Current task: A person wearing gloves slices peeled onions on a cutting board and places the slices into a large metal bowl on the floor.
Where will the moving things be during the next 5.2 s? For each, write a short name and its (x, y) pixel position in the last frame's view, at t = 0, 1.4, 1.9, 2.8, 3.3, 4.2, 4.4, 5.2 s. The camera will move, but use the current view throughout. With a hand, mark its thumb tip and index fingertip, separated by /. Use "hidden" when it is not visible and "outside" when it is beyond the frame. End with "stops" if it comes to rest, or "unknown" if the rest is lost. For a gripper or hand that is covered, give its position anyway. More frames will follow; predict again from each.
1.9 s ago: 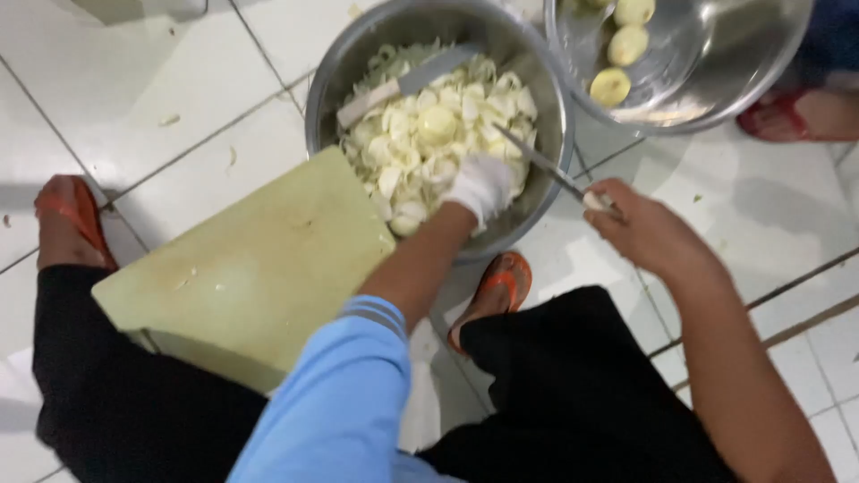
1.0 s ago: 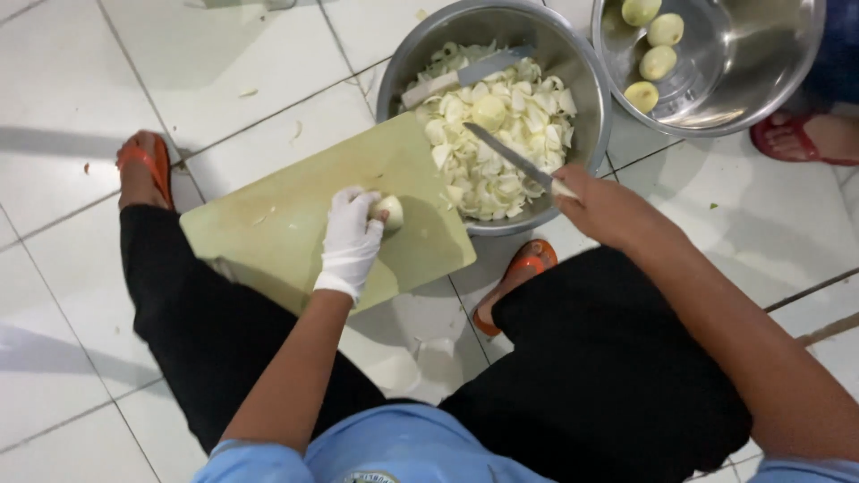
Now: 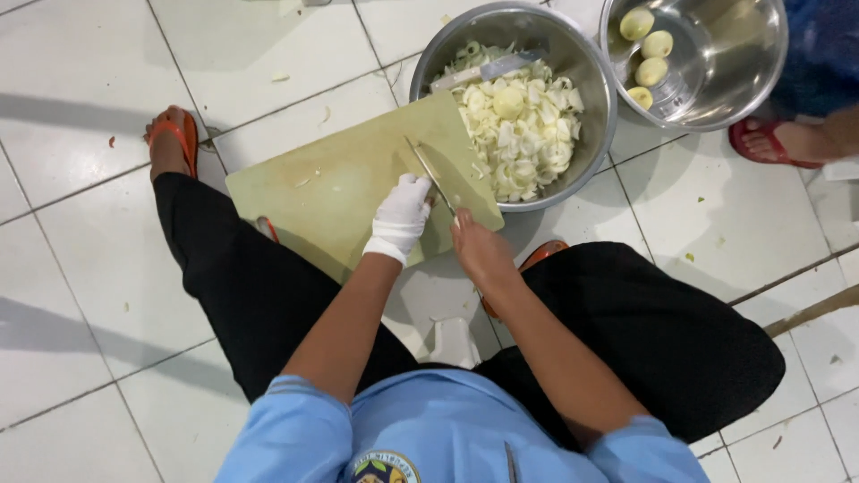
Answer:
kitchen knife with pale handle: (438, 186) (427, 175) (429, 179) (423, 172) (425, 181) (416, 186) stops
right hand: (458, 225)/(461, 219) (456, 218)/(452, 207) (458, 214)/(456, 209) (454, 214)/(452, 192) (451, 225)/(449, 208) (444, 226)/(445, 216) (445, 209)/(444, 221) (444, 225)/(444, 210)

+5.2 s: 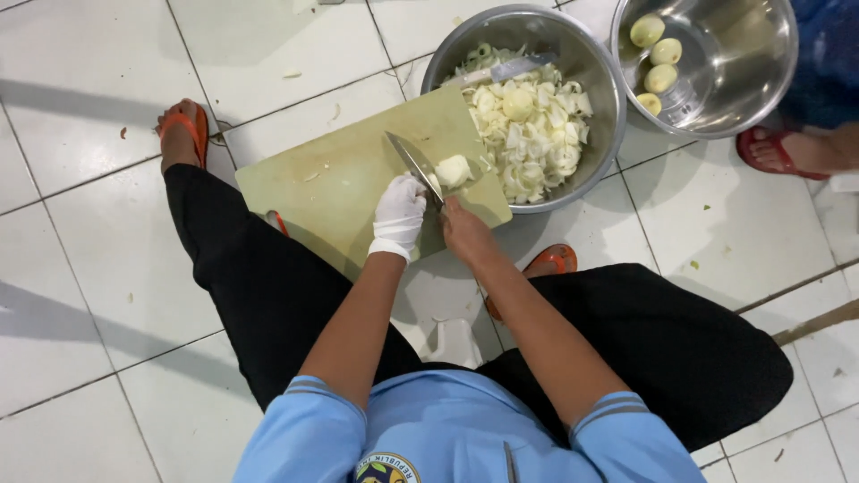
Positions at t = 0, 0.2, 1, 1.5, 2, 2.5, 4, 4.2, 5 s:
kitchen knife with pale handle: (421, 176) (421, 178) (421, 189) (569, 144) (577, 118) (589, 113) (426, 186) (430, 178) (431, 175)
peeled onion half: hidden hidden hidden hidden hidden (476, 183) (430, 191) stops
left hand: (422, 199)/(423, 196) (416, 196)/(418, 195) (389, 191)/(394, 174) (472, 155)/(482, 154) (478, 184)/(473, 181) (487, 201)/(483, 185) (426, 211)/(421, 199) (429, 209)/(425, 202) (429, 207)/(425, 205)
right hand: (447, 218)/(448, 203) (445, 203)/(440, 213) (445, 230)/(447, 219) (600, 176)/(597, 154) (604, 155)/(596, 140) (609, 153)/(599, 141) (452, 230)/(453, 212) (454, 217)/(457, 205) (459, 223)/(458, 201)

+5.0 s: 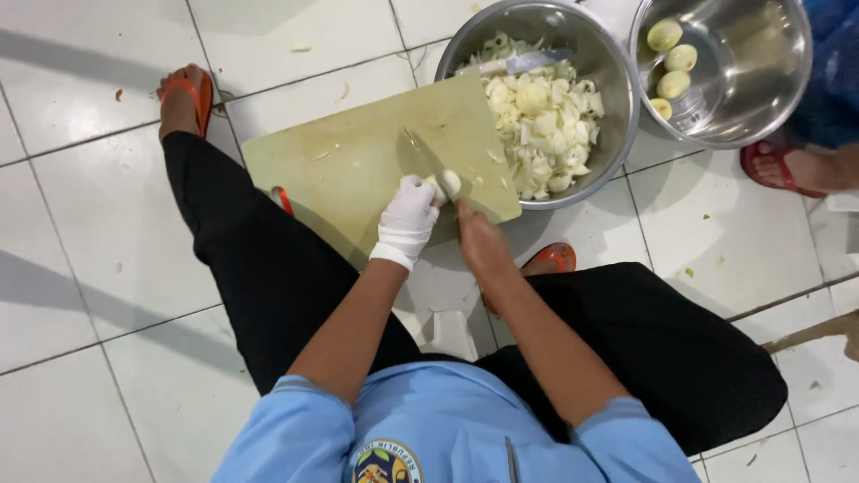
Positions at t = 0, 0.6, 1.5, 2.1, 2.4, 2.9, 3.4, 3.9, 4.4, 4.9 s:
kitchen knife with pale handle: (438, 174) (437, 175) (429, 173) (438, 183) (439, 189) (444, 188) (440, 180) (434, 182) (420, 181) (449, 190)
peeled onion half: (440, 188) (437, 191) (436, 194) (433, 198) (429, 196) (429, 194) (429, 195) (428, 198) (426, 194) (402, 188)
left hand: (434, 206)/(431, 204) (431, 212)/(428, 208) (431, 211)/(431, 209) (426, 211)/(431, 201) (426, 211)/(426, 203) (425, 209)/(429, 205) (427, 210)/(426, 207) (427, 210)/(426, 207) (427, 209)/(424, 204) (402, 201)/(401, 182)
right hand: (463, 224)/(462, 202) (458, 190)/(463, 201) (459, 220)/(457, 196) (457, 227)/(463, 207) (459, 232)/(458, 214) (464, 231)/(464, 211) (459, 223)/(459, 201) (457, 226)/(454, 206) (449, 221)/(447, 212) (465, 235)/(470, 214)

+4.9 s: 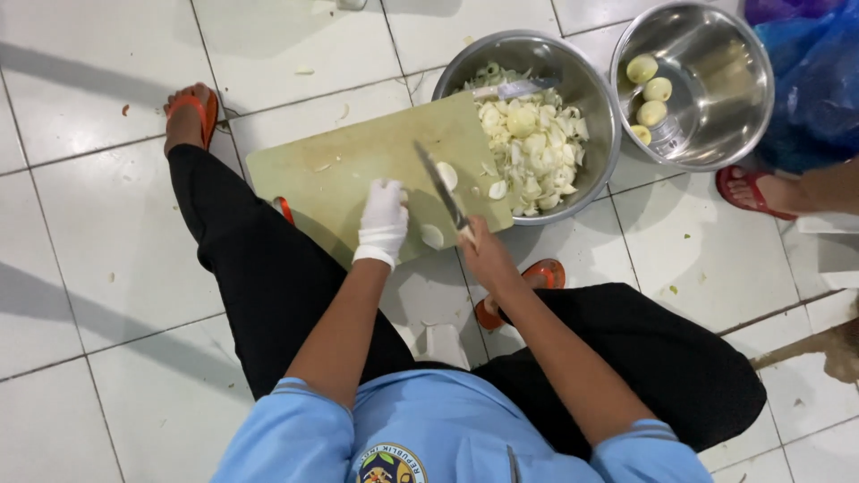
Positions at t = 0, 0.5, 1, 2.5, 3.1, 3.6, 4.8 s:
kitchen knife with pale handle: (447, 197) (489, 184) (431, 198) (425, 189) (434, 194) (438, 197) (522, 163)
peeled onion half: (401, 196) (405, 195) (419, 196) (423, 201) (421, 202) (422, 206) hidden
left hand: (401, 208)/(401, 190) (408, 203)/(409, 193) (425, 208)/(422, 203) (422, 204)/(422, 204) (414, 205)/(414, 200) (421, 202)/(424, 203) (414, 214)/(414, 209)
right hand: (463, 239)/(467, 221) (499, 224)/(507, 208) (452, 241)/(456, 229) (445, 211)/(438, 225) (451, 234)/(452, 229) (455, 237)/(454, 229) (536, 200)/(544, 183)

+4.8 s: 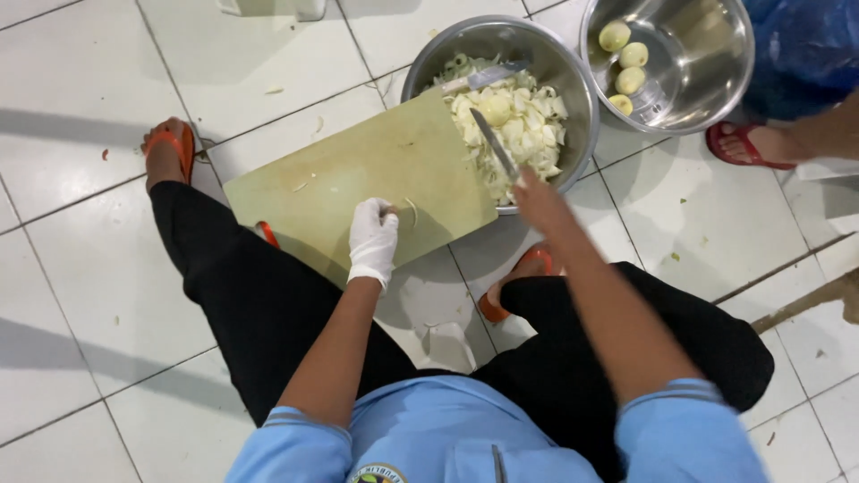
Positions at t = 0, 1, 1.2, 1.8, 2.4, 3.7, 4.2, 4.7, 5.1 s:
kitchen knife with pale handle: (499, 152) (568, 132) (568, 132) (485, 175) (433, 218) (432, 193) (430, 198) (400, 203) (404, 209)
round peeled onion: (495, 109) hidden hidden (412, 128) (341, 201) (404, 215) (399, 204) (390, 199) (391, 195)
left hand: (392, 216)/(393, 211) (481, 129)/(486, 122) (486, 130)/(493, 121) (435, 127)/(408, 110) (359, 197)/(330, 189) (410, 226)/(382, 195) (401, 211)/(385, 193) (395, 208)/(376, 196) (383, 175)/(367, 141)
right hand: (517, 188)/(524, 169) (590, 162)/(587, 144) (590, 160)/(588, 144) (498, 187)/(499, 175) (458, 258)/(455, 235) (453, 231)/(452, 208) (444, 234)/(447, 218) (429, 238)/(430, 221) (424, 240)/(429, 223)

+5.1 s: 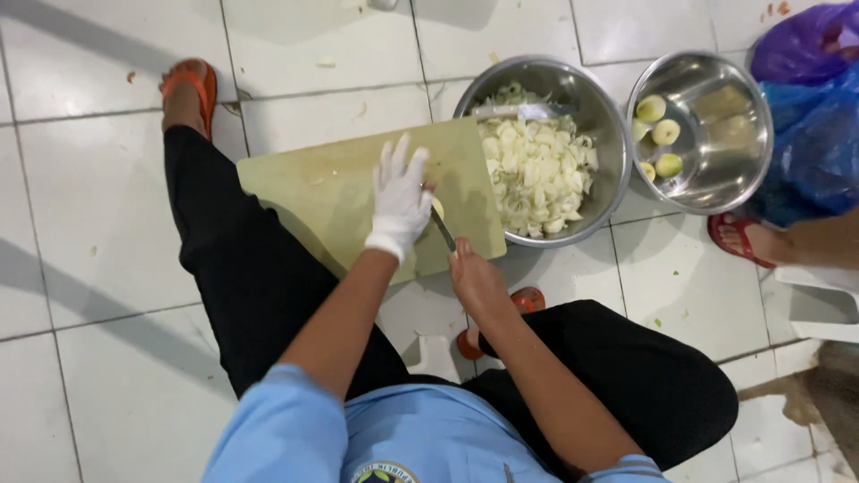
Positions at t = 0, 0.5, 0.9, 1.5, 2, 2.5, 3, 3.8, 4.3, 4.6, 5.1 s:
kitchen knife with pale handle: (440, 225) (433, 216) (449, 230) (521, 202) (512, 207) (482, 218) (479, 210) (461, 196) stops
round peeled onion: (432, 209) (434, 207) (458, 212) (458, 212) (453, 210) (447, 207) (452, 213) (458, 209) (459, 205) (456, 209) (455, 211)
peeled onion half: hidden hidden (393, 231) (364, 193) (377, 199) stops
left hand: (430, 189)/(424, 154) (443, 224)/(418, 176) (391, 217)/(394, 195) (388, 223)/(365, 178) (461, 204)/(472, 198) (441, 220)/(456, 184) (444, 226)/(453, 211) stops
right hand: (453, 260)/(460, 244) (450, 261)/(459, 238) (457, 261)/(464, 245) (514, 228)/(533, 224) (508, 239)/(520, 227) (482, 252)/(489, 235) (487, 252)/(490, 233) (479, 244)/(477, 225) (491, 219)/(480, 232) (479, 245)/(480, 231) (477, 249)/(478, 234)

